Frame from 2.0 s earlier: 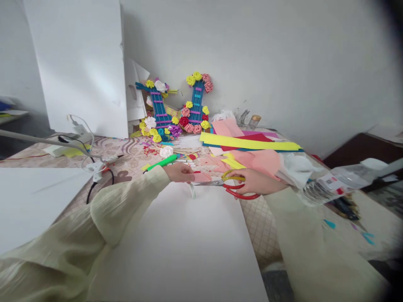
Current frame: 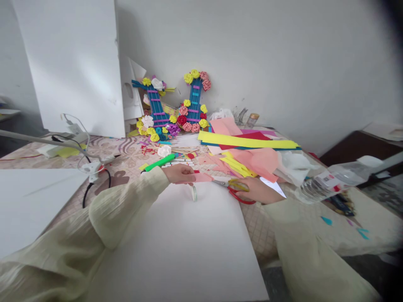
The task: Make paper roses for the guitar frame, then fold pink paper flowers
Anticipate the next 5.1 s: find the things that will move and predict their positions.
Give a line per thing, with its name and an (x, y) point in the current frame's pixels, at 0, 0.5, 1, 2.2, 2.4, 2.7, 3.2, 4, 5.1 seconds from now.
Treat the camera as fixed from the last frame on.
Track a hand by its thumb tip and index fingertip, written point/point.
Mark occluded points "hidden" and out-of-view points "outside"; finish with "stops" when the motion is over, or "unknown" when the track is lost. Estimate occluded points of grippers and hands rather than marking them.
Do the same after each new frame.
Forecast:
roll of clear tape: (195, 194) (198, 201) (207, 188) (199, 196) (205, 197) (206, 200) (205, 209) (206, 211) (190, 159)
pleated pink paper: (202, 178) (202, 181) (198, 190) (199, 217) (198, 246) (215, 240) (219, 251) (225, 255) (204, 186)
left hand: (200, 180)/(193, 182) (199, 183)/(190, 185) (191, 198)/(190, 199) (186, 223)/(191, 216) (190, 235)/(188, 230) (194, 226)/(200, 225) (197, 233)/(209, 236) (199, 239)/(209, 238) (190, 184)/(195, 181)
right hand: (236, 190)/(232, 181) (195, 209)/(194, 196) (210, 191)/(206, 180) (217, 213)/(210, 202) (220, 215)/(215, 198) (223, 220)/(219, 202) (225, 224)/(219, 223) (225, 228)/(222, 224) (201, 169)/(199, 163)

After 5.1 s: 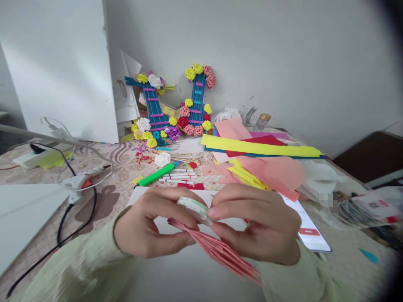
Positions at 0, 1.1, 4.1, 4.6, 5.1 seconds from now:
roll of clear tape: (195, 209) (198, 219) (204, 232) (202, 229) (199, 223)
pleated pink paper: (219, 251) (221, 258) (224, 262) (216, 257) (208, 242)
left hand: (194, 240)/(203, 240) (194, 243)/(208, 243) (205, 242)/(218, 237) (198, 236)/(212, 236) (192, 229)/(204, 231)
right hand: (215, 224)/(212, 222) (218, 235)/(216, 234) (225, 254)/(224, 285) (221, 238)/(223, 254) (220, 231)/(210, 234)

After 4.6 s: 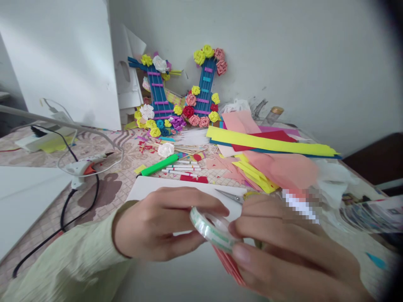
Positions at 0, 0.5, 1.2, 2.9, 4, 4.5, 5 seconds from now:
roll of clear tape: (213, 230) (208, 221) (206, 224) (205, 226) (201, 221) (200, 217) (198, 219)
pleated pink paper: (228, 262) (218, 243) (210, 239) (211, 246) hidden (205, 237) hidden
left hand: (207, 236)/(223, 237) (199, 227)/(213, 231) (191, 227)/(191, 239) (193, 234)/(196, 246) unknown
right hand: (238, 243)/(240, 262) (233, 234)/(224, 237) (226, 237)/(223, 247) (222, 234)/(219, 237) (223, 214)/(214, 225) (221, 213)/(220, 221) (220, 210)/(207, 213)

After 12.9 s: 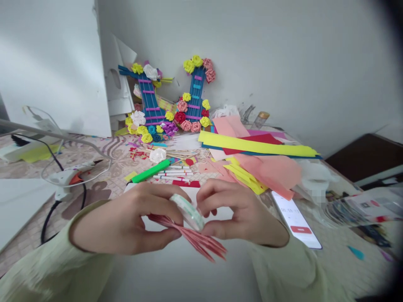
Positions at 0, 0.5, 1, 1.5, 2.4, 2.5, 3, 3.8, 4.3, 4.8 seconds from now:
roll of clear tape: (188, 212) (213, 158) hidden hidden hidden hidden hidden hidden (209, 167) (209, 167)
pleated pink paper: (192, 229) (192, 209) (192, 170) (189, 169) (198, 198) (195, 194) (202, 194) (188, 185) (188, 195) (192, 199)
right hand: (200, 239)/(193, 225) (215, 166)/(214, 167) (212, 164)/(208, 165) (187, 195)/(187, 191) (193, 203)/(195, 199) (197, 201)/(196, 199) (203, 207)/(202, 211) (206, 189)/(207, 181) (198, 199)/(202, 192) (202, 195)/(203, 189)

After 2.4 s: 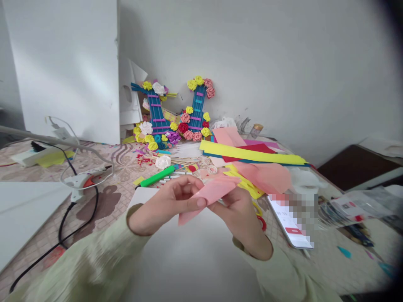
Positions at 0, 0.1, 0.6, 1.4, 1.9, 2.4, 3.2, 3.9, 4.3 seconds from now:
pleated pink paper: (208, 194) (205, 191) (210, 191) (194, 188) (194, 197) (198, 200) (194, 208) stops
left hand: (207, 199)/(203, 192) (206, 195)/(200, 192) (210, 198)/(206, 200) (188, 203)/(187, 200) (189, 210)/(187, 206) (192, 216)/(195, 202) (190, 214)/(189, 208) (192, 218)/(192, 206) (193, 219)/(193, 205)
right hand: (204, 198)/(205, 195) (207, 197)/(205, 196) (211, 201)/(210, 205) (210, 190)/(211, 184) (203, 200)/(206, 194) (206, 197)/(207, 191) (192, 230)/(191, 204) (199, 208)/(195, 207) (201, 206)/(198, 205)

